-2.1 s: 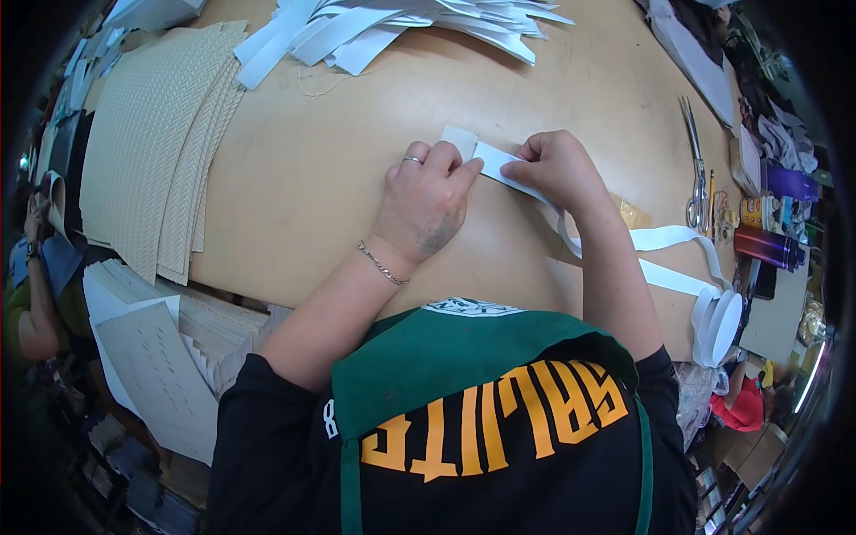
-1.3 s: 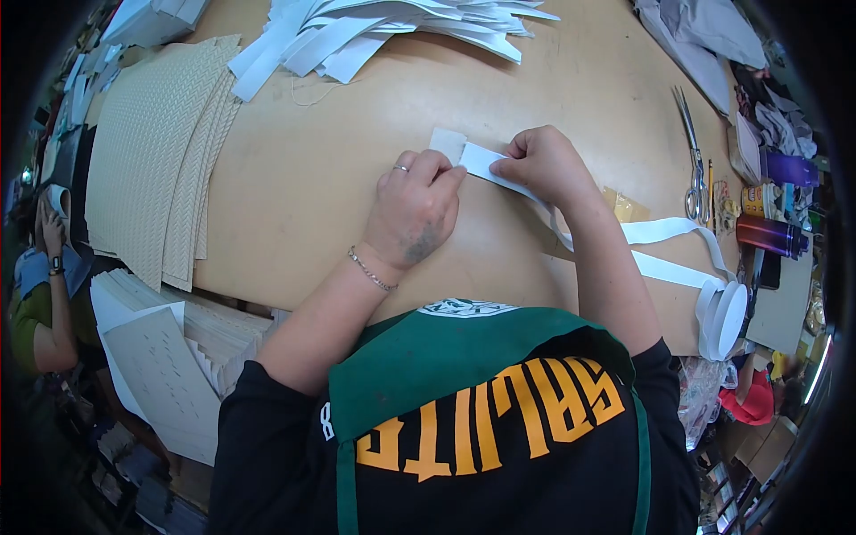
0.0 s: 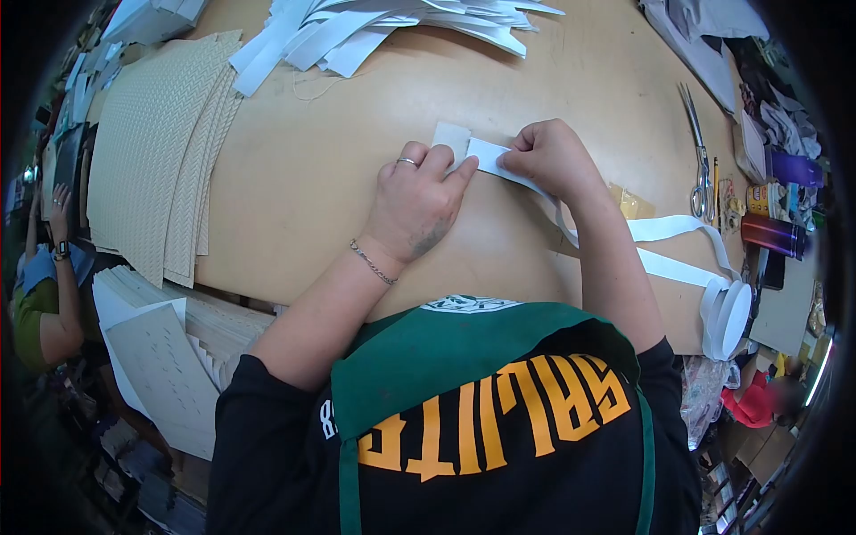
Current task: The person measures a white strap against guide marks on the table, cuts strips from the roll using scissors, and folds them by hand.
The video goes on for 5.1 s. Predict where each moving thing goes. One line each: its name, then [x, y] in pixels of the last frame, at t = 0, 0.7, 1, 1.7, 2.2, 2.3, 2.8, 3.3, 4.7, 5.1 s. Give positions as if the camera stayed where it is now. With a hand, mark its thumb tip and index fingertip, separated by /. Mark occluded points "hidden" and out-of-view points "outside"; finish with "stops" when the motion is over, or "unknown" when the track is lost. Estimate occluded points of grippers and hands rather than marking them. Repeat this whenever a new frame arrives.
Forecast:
long white strap: [559, 213] [553, 180] [613, 206] [606, 204] [627, 213] [629, 213] [626, 212] [608, 202] [585, 193] [634, 219]
left hand: [450, 183]/[471, 163] [467, 201]/[458, 195] [464, 189]/[464, 184] [484, 203]/[536, 176] [483, 209]/[539, 178] [484, 209]/[538, 178] [473, 208]/[512, 172] [542, 234]/[566, 199] [528, 228]/[548, 190] [530, 223]/[558, 186]
right hand: [506, 161]/[519, 163] [548, 195]/[551, 176] [663, 248]/[660, 226] [649, 232]/[656, 219] [554, 249]/[590, 212] [554, 247]/[588, 210] [552, 241]/[585, 205] [554, 240]/[586, 205] [544, 243]/[568, 198] [547, 242]/[569, 202]

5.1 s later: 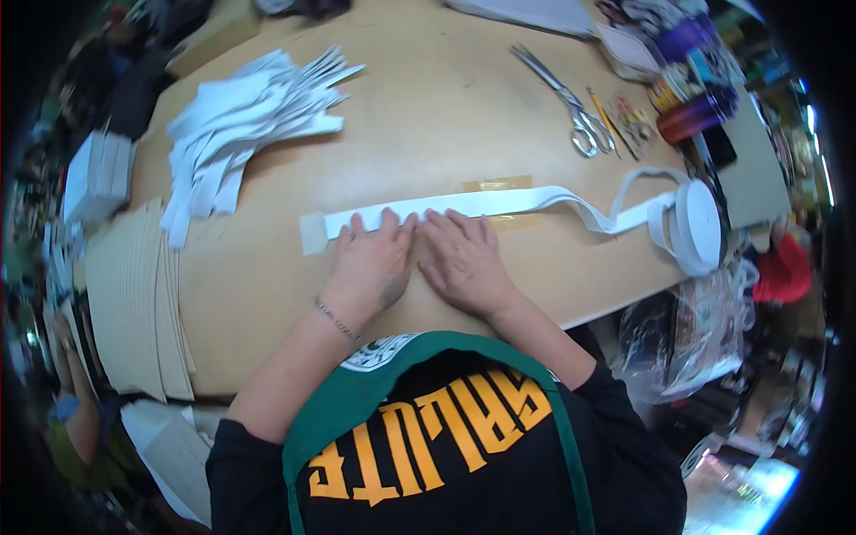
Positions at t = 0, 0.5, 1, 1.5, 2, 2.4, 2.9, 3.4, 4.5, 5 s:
large metal scissors: [571, 103] [569, 101] [592, 143] [513, 314] [511, 309] [541, 322] [537, 276] [505, 281] stops
left hand: [397, 259]/[409, 216] [392, 265]/[409, 214] [384, 262]/[409, 214] [383, 254]/[408, 215] [379, 256]/[407, 216] stops
right hand: [422, 267]/[422, 224] [586, 138]/[589, 133] [584, 173]/[594, 183] [509, 365]/[514, 376] [502, 361]/[508, 367] [545, 372]/[537, 381] [532, 321]/[538, 337] [497, 327]/[502, 341] [485, 317]/[487, 335] [481, 326]/[499, 350]

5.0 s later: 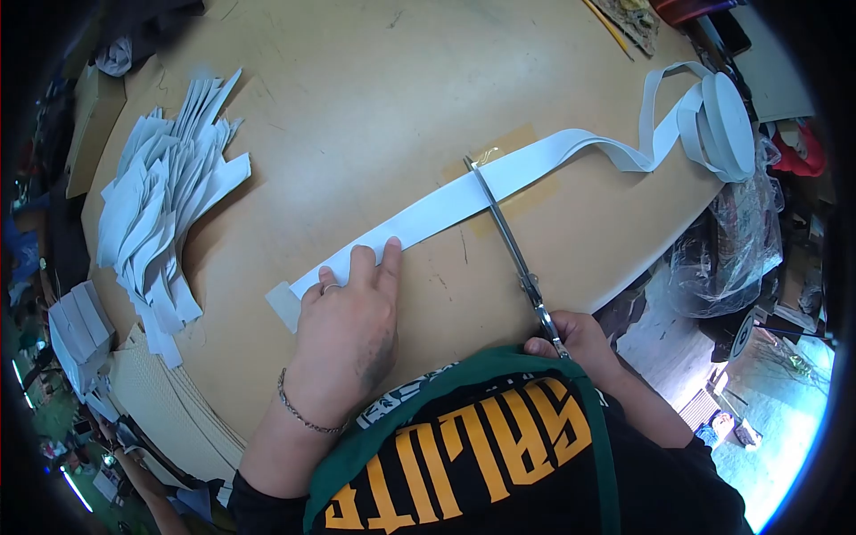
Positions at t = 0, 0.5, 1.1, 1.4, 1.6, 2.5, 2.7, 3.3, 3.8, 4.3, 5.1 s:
large metal scissors: [528, 281] [568, 291] outside outside stops
roll of white strap: [728, 126] [728, 126] [728, 126] [728, 126] [728, 126] [728, 126] [728, 126] [728, 126] [728, 126] [728, 126] [694, 120]
long white strap: [484, 185] [604, 150] [604, 150] [604, 150] [604, 150] [604, 150] [604, 150] [604, 150] [557, 91] [590, 263] [612, 175]
short white strap strip: hidden [401, 231] [388, 240] [388, 240] [391, 245] [373, 252] [370, 251] [166, 307] hidden hidden hidden
left hand: [369, 320]/[383, 248] [368, 320]/[384, 246] [376, 325]/[383, 248] [379, 326]/[383, 249] [377, 328]/[383, 249] [379, 322]/[381, 250] [388, 306]/[378, 247] [140, 345]/[145, 348] [473, 191]/[486, 107] [548, 289]/[554, 283] [429, 299]/[428, 298]
right hand: [518, 347]/[544, 355] [585, 373]/[573, 352] [560, 22]/[573, 21] [501, 220]/[499, 174] [490, 259]/[488, 210] [449, 222]/[434, 185] [446, 220]/[440, 191] [494, 254]/[494, 195] [588, 102]/[577, 98] [588, 265]/[582, 244] [739, 138]/[727, 141]

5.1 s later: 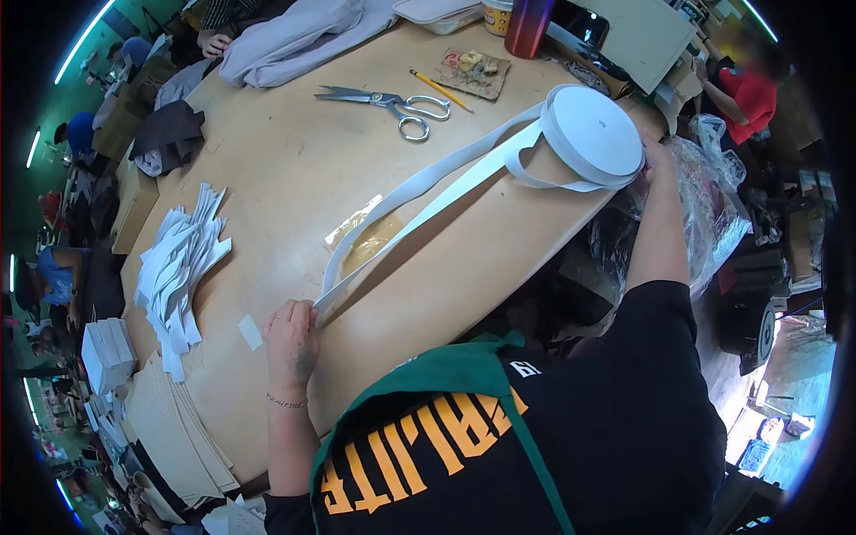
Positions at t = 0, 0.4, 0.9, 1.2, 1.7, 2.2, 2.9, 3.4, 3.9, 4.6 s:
long white strap: [428, 207] [453, 189] [444, 194] [445, 195] [446, 192] [439, 195] [406, 244] [347, 292] [356, 259] [433, 199]
left hand: [312, 311]/[310, 309] [315, 307]/[315, 310] [305, 314]/[304, 313] [306, 315]/[305, 316] [306, 315]/[305, 316] [305, 314]/[304, 316] [295, 317]/[297, 313] [274, 334]/[275, 328] [277, 328]/[278, 325] [276, 323]/[278, 322]
right hand: [640, 124]/[635, 136] [559, 155]/[573, 113] [601, 174]/[598, 132] [595, 173]/[590, 121] [612, 179]/[595, 113] [601, 168]/[599, 115] [324, 304]/[306, 285] [314, 300]/[318, 295] [547, 214]/[561, 189] [681, 213]/[686, 210]

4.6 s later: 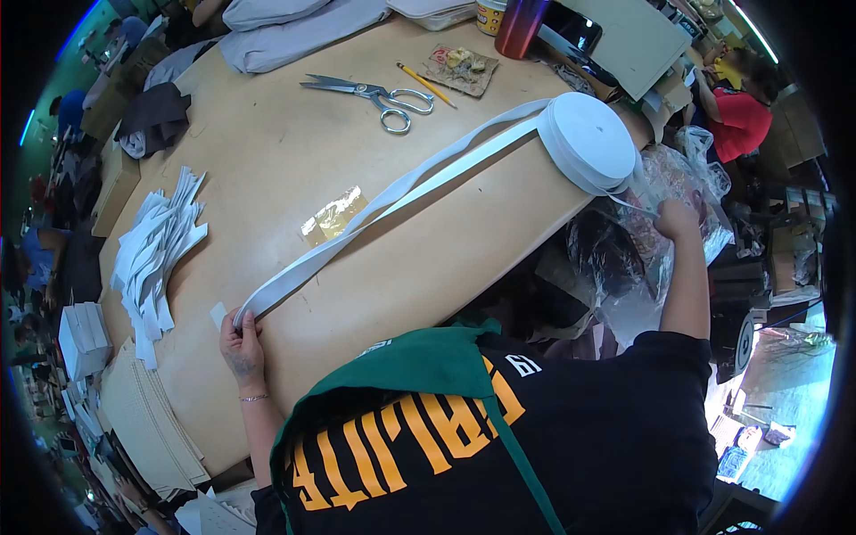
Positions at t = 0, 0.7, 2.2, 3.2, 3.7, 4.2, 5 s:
long white strap: [408, 190] [406, 188] [420, 171] [348, 224] [326, 245] [339, 230] [366, 215]
left hand: [247, 311]/[249, 310] [246, 312]/[248, 312] [244, 313]/[247, 313] [249, 317]/[249, 313] [234, 299]/[247, 297] stops
right hand: [662, 219]/[667, 216] [622, 67]/[639, 85] [642, 168]/[643, 172] [285, 300]/[261, 274] [247, 295]/[258, 287] [251, 303]/[264, 288] [505, 107]/[531, 86]

